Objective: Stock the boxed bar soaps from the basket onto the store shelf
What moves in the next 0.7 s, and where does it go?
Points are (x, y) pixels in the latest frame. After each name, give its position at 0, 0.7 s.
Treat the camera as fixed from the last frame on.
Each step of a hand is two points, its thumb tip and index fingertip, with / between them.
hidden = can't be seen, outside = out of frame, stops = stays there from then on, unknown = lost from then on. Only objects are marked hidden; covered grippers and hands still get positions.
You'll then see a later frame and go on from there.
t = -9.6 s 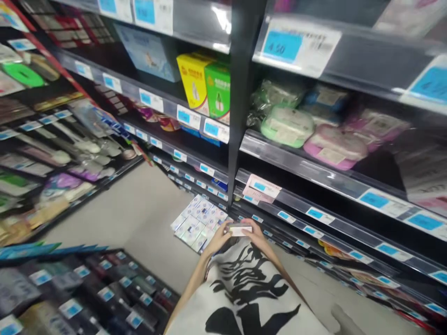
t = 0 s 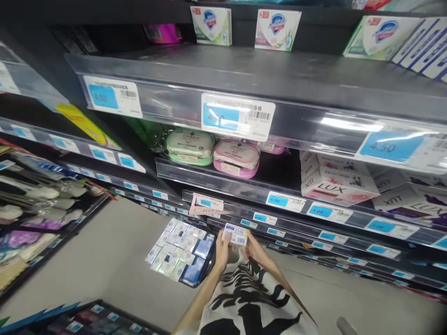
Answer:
left hand: (230, 232)/(229, 236) (234, 240)/(231, 221)

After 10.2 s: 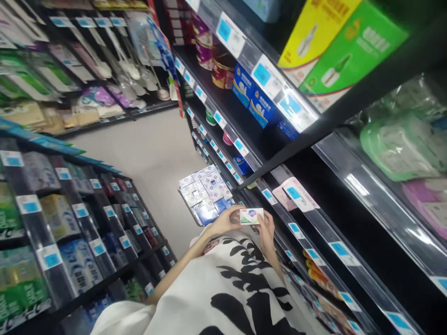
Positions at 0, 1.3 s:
white and green boxed bar soap: (251, 217) (230, 208)
left hand: (244, 228)/(245, 209) (235, 213)/(240, 203)
right hand: (258, 215)/(262, 212) (247, 224)/(249, 218)

